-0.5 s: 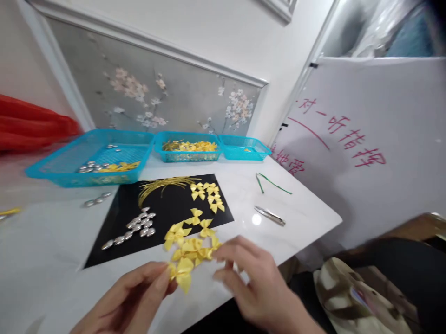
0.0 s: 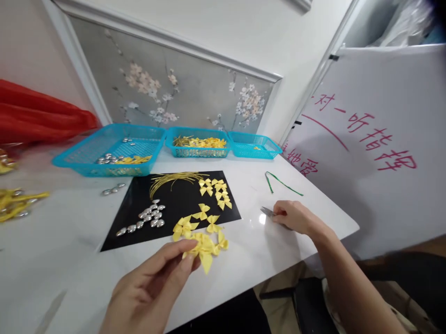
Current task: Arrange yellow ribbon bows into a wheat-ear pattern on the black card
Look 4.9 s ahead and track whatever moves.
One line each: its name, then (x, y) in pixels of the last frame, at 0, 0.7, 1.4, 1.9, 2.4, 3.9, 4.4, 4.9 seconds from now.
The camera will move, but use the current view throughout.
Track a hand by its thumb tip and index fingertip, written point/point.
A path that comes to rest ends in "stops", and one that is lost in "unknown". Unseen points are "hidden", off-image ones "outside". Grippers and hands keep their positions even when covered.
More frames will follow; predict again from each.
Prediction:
metal thread snips: (270, 213) (222, 264) (211, 268) (245, 215) hidden (276, 224) stops
yellow ribbon bow: (203, 250) (202, 263) (199, 267) (198, 264) (206, 256) hidden hidden hidden
left hand: (193, 256)/(186, 245) (209, 270)/(203, 253) (205, 279)/(205, 261) (203, 276)/(198, 257) (200, 267)/(198, 250) unknown
right hand: (276, 217)/(278, 219) (233, 257)/(221, 251) (228, 265)/(214, 254) (254, 222)/(245, 210) (258, 225)/(250, 220) (210, 204)/(203, 208) (207, 212)/(203, 215) (203, 211)/(197, 214)

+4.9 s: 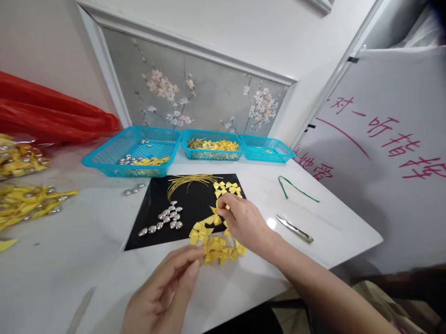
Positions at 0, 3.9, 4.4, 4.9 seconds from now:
yellow ribbon bow: (230, 228) (230, 228) (230, 228) (226, 237)
right hand: (222, 211)/(217, 214) (241, 218)/(231, 217) (238, 219)/(229, 221) (229, 225)/(232, 230)

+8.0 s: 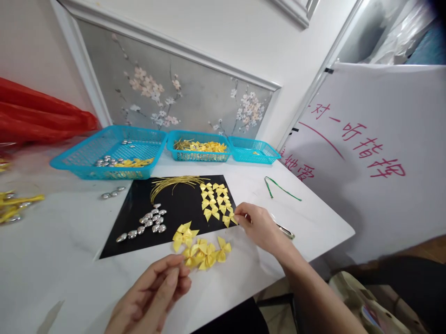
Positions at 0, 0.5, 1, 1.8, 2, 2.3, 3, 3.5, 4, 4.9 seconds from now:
yellow ribbon bow: (224, 249) (221, 248) (205, 284) (202, 283) (202, 279) (206, 293) (199, 284) (233, 219) (228, 225) (229, 222)
right hand: (238, 218)/(234, 221) (233, 243)/(231, 247) (226, 266)/(211, 269) (211, 260)/(207, 274) (202, 280)/(197, 281) (195, 271)/(205, 285) (203, 270)/(208, 285) (226, 219)/(224, 225) (225, 227)/(217, 229) (219, 268)/(197, 285)

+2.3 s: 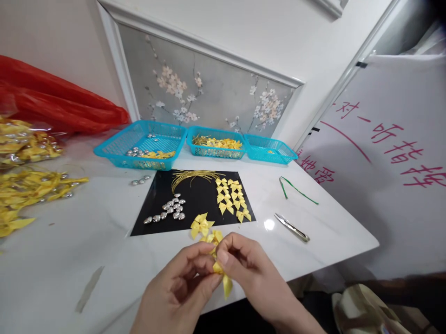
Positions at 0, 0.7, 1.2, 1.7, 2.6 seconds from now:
yellow ribbon bow: (223, 274) (218, 265) (247, 213) stops
left hand: (221, 268)/(215, 248) (205, 253)/(204, 246) unknown
right hand: (214, 253)/(222, 267) (222, 253)/(224, 268) (240, 212)/(237, 218) (239, 219)/(232, 220) (235, 253)/(217, 265)

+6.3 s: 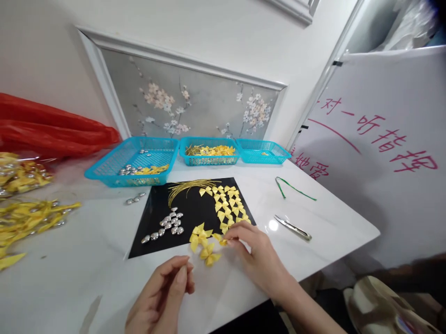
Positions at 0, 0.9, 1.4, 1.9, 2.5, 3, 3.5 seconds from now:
yellow ribbon bow: (221, 239) (215, 260) (217, 270) (231, 269) (225, 274) (220, 280) (226, 276)
left hand: (184, 269)/(183, 261) (207, 265)/(200, 250) (212, 270)/(209, 276) unknown
right hand: (231, 239)/(222, 246) (224, 264)/(220, 275) (228, 271)/(226, 284) (233, 247)/(236, 268) (224, 259)/(227, 275) (223, 258)/(224, 278) (229, 255)/(227, 275)

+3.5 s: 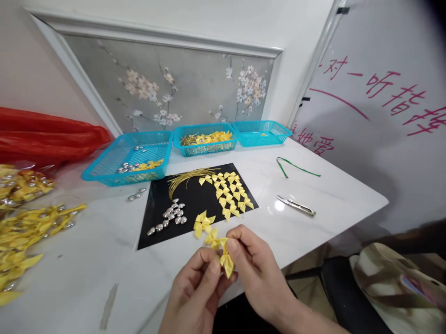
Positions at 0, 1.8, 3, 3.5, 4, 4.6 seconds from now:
yellow ribbon bow: (226, 259) (222, 264) (238, 281) (238, 277) (237, 280) (294, 278)
left hand: (223, 256)/(224, 272) (213, 255)/(217, 276) (234, 270)/(230, 293) (227, 271)/(229, 283) (216, 253)/(224, 273) (286, 259)/(283, 270)
right hand: (227, 240)/(227, 258) (230, 248)/(232, 265) (237, 272)/(232, 273) (246, 268)/(238, 266) (247, 274)/(245, 284) (300, 285)/(297, 294)

